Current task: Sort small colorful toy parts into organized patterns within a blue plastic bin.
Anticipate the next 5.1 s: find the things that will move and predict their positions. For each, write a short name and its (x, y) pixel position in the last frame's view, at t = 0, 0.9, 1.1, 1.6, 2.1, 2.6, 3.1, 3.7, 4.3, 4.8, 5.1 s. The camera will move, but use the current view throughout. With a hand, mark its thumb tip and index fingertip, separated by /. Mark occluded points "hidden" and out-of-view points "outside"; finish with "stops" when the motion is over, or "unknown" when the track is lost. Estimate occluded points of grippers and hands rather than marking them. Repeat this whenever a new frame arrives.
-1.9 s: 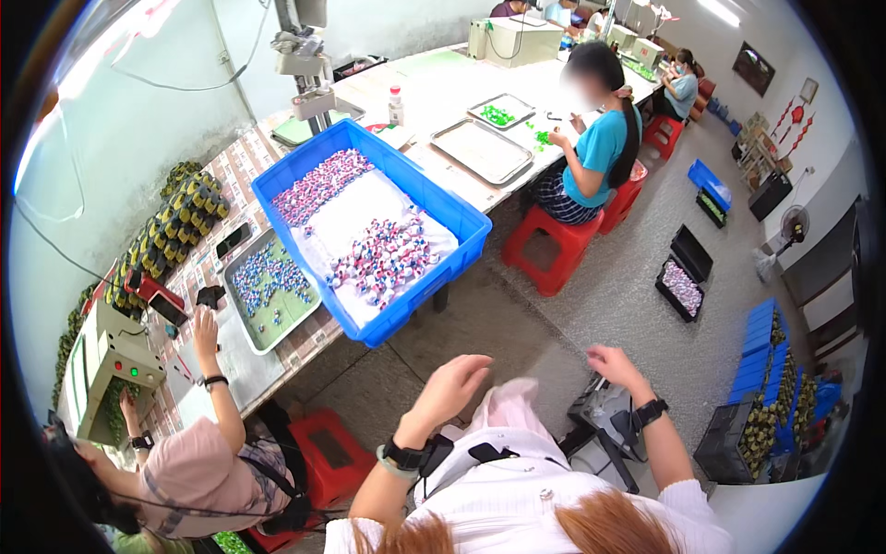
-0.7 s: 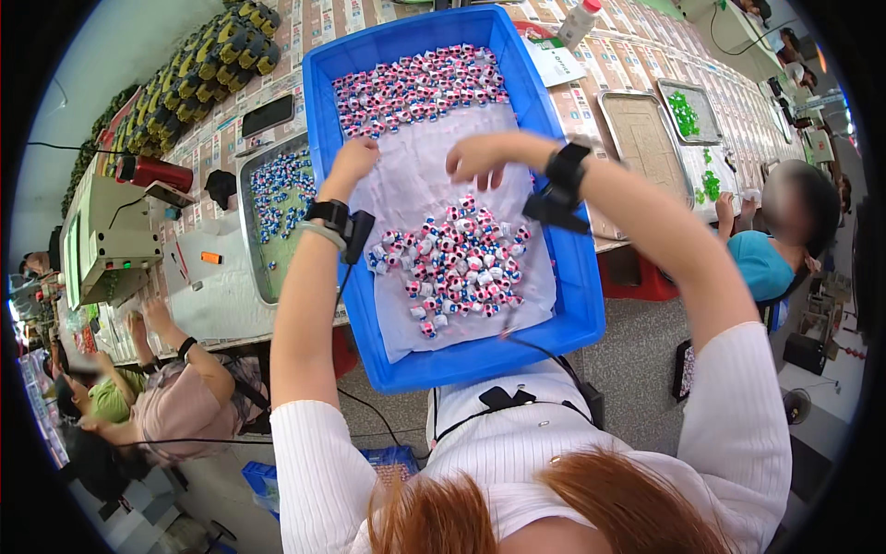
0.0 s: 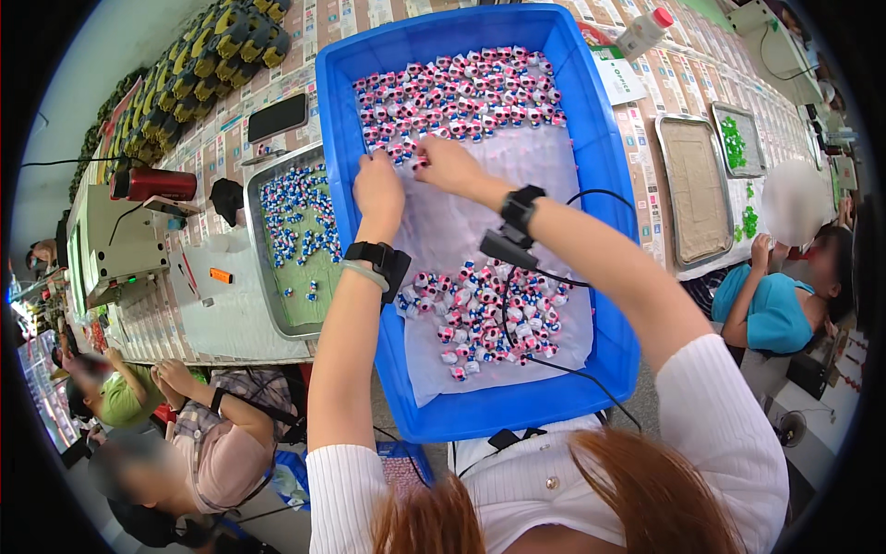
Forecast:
small pink, white and blue toy part: (419, 159) (396, 172) (396, 172) (396, 172) (396, 172) (396, 172) hidden hidden hidden hidden hidden
small pink, white and blue toy part: hidden (427, 248) (433, 241) (432, 236) (407, 163) (410, 167) hidden hidden hidden hidden hidden
small pink, white and blue toy part: hidden hidden hidden (459, 236) (424, 166) (426, 162) hidden hidden hidden hidden hidden
left hand: (385, 169)/(383, 162) (428, 259)/(423, 241) (435, 251)/(429, 233) (431, 243)/(430, 223) (410, 172)/(407, 154) (454, 295)/(453, 275) (446, 171)/(435, 154) (474, 268)/(481, 257) (529, 367)/(534, 360) (542, 366)/(544, 363) (661, 424)/(666, 419)
right hand: (417, 177)/(420, 160) (468, 256)/(458, 252) (458, 267)/(450, 261) (458, 248)/(454, 238) (422, 159)/(435, 162) (487, 257)/(483, 245) (459, 154)/(469, 149) (515, 279)/(504, 263) (612, 157)/(590, 142) (788, 325)/(775, 303) (673, 434)/(660, 419)

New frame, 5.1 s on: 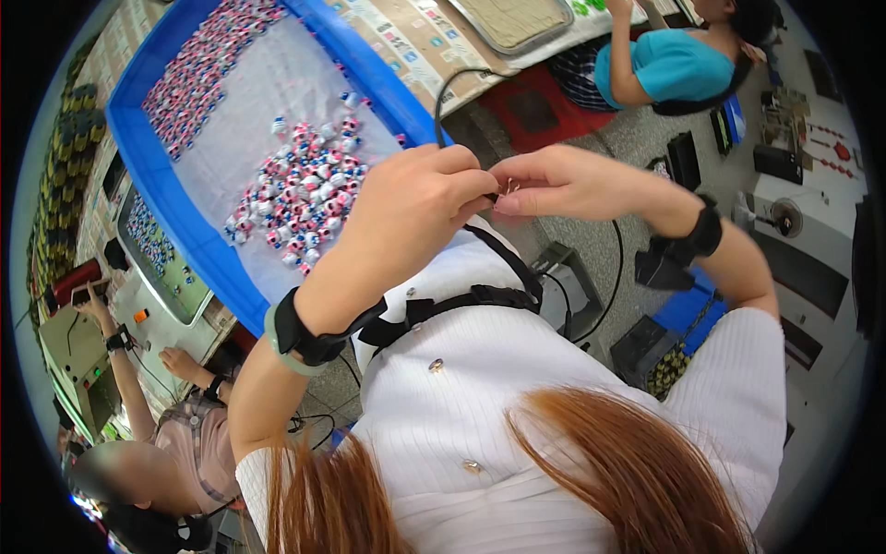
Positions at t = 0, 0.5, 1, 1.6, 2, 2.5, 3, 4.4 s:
left hand: (479, 204)/(481, 194) (523, 255)/(532, 245) (537, 278)/(544, 275) (546, 273)/(544, 270) (544, 270)/(540, 268) (541, 273)/(542, 272) (535, 261)/(538, 261) (527, 257)/(537, 251)
right hand: (504, 209)/(488, 202) (568, 272)/(558, 264) (571, 297)/(569, 285) (562, 302)/(565, 294) (564, 299)/(568, 292) (558, 304)/(559, 299) (584, 300)/(557, 264) (550, 263)/(536, 259)

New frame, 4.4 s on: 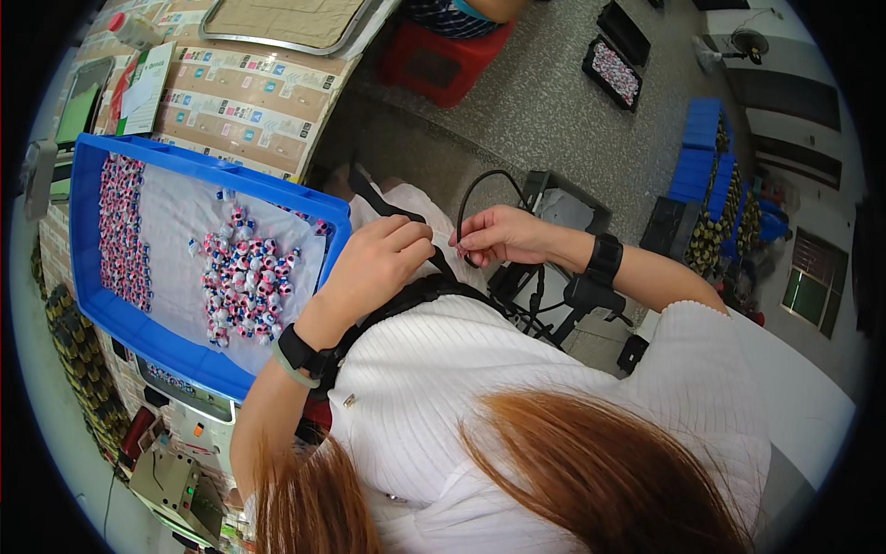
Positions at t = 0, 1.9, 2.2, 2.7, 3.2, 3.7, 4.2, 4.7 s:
small pink, white and blue toy part: hidden hidden hidden hidden hidden (188, 260) (187, 237) (145, 217)
left hand: (421, 261)/(424, 252) (415, 274)/(416, 269) (416, 268)/(419, 259) (401, 250)/(415, 233) (251, 286)/(249, 268) (187, 310)/(187, 303) (222, 267)/(219, 262) (156, 247)/(146, 246)
right hand: (464, 243)/(452, 244) (442, 245)/(443, 251) (443, 242)/(449, 246) (461, 227)/(459, 229) (226, 59)/(233, 59) (165, 244)/(170, 230) (192, 233)/(191, 228) (153, 229)/(152, 219)

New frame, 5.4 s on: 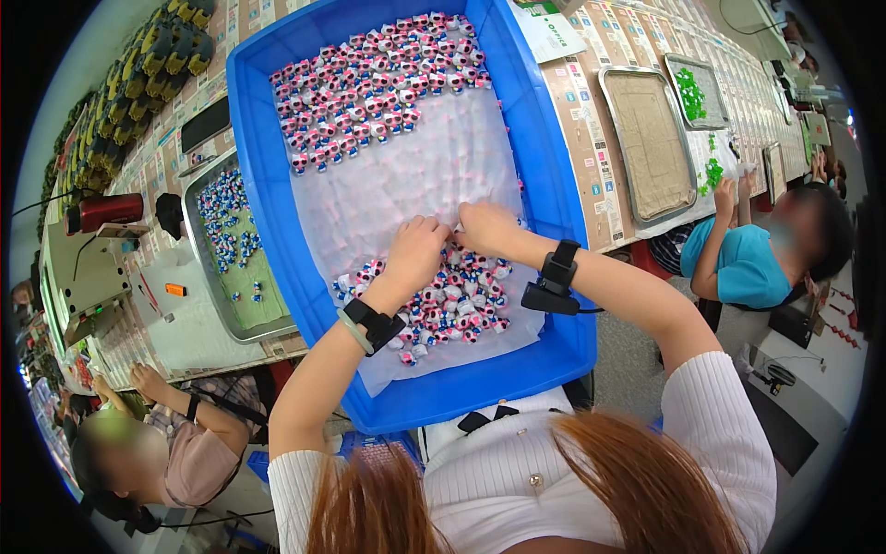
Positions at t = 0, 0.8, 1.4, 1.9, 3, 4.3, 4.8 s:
small pink, white and blue toy part: hidden hidden (468, 235) (443, 113) (457, 101) hidden hidden
small pink, white and blue toy part: hidden hidden hidden (483, 123) (475, 97) hidden hidden
left hand: (437, 252)/(443, 238) (429, 115)/(426, 101) (460, 238)/(465, 223) (454, 125)/(453, 106) (400, 158)/(397, 145) (365, 261)/(367, 256) (375, 263)/(377, 248)
right hand: (461, 237)/(470, 224) (448, 114)/(454, 101) (507, 236)/(506, 226) (480, 136)/(475, 123) (453, 224)/(450, 215) (421, 258)/(410, 246) (399, 209)/(390, 202)

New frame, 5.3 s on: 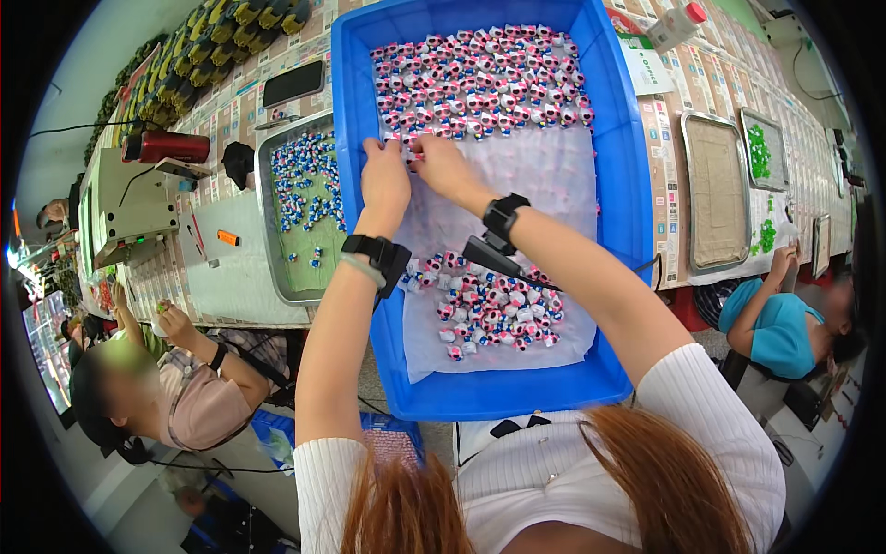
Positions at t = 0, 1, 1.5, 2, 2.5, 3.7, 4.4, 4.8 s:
small pink, white and blue toy part: (431, 220) (388, 162) stops
small pink, white and blue toy part: hidden (414, 198) (429, 154) (429, 154) (429, 154) (429, 154) (429, 154) hidden
small pink, white and blue toy part: hidden (460, 191) (448, 154) (448, 154) (448, 154) (448, 154) (448, 154) hidden
small pink, white and blue toy part: hidden hidden hidden (445, 240) (462, 156) hidden (461, 148) hidden
small pink, white and blue toy part: hidden hidden hidden (463, 237) (497, 156) hidden (475, 145) hidden
small pink, white and blue toy part: hidden hidden hidden hidden (475, 231) (482, 143) (498, 144) (498, 144)
left hand: (399, 160)/(398, 146) (432, 208)/(429, 192) (430, 201)/(434, 182) (444, 248)/(446, 229) (468, 168)/(459, 151) (492, 160)/(485, 140) (472, 276)/(478, 260) (475, 232)/(477, 217)
right hand: (414, 164)/(419, 152) (452, 205)/(457, 196) (458, 179)/(468, 170) (468, 251)/(469, 235) (493, 160)/(491, 155) (512, 151)/(523, 141) (505, 282)/(500, 265) (503, 283)/(491, 271)

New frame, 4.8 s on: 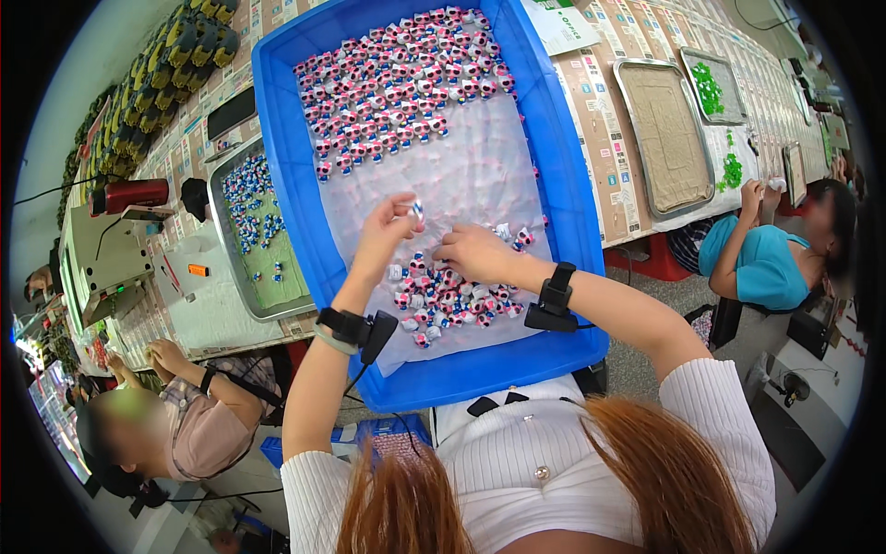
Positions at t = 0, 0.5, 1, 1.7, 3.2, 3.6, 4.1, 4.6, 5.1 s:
small pink, white and blue toy part: (415, 209) (416, 169) (453, 116) (452, 118) hidden hidden hidden hidden hidden
small pink, white and blue toy part: hidden hidden hidden (497, 218) (512, 126) hidden hidden hidden hidden
small pink, white and blue toy part: hidden hidden hidden hidden hidden hidden hidden (351, 220) (326, 165)
small pink, white and blue toy part: hidden hidden hidden hidden hidden hidden hidden (380, 192) (350, 162)
left hand: (413, 218)/(415, 204) (413, 166)/(414, 161) (452, 119)/(452, 104) (473, 237)/(473, 223) (492, 134)/(506, 111) (484, 135)/(493, 111) (390, 274)/(394, 264) (359, 222)/(354, 213) (339, 179)/(336, 174)
right hand: (455, 264)/(441, 255) (445, 265)/(428, 258) (467, 114)/(476, 108) (502, 222)/(497, 209) (514, 138)/(513, 123) (507, 113)/(511, 100) (422, 264)/(411, 258) (374, 192)/(373, 193) (349, 173)/(357, 161)

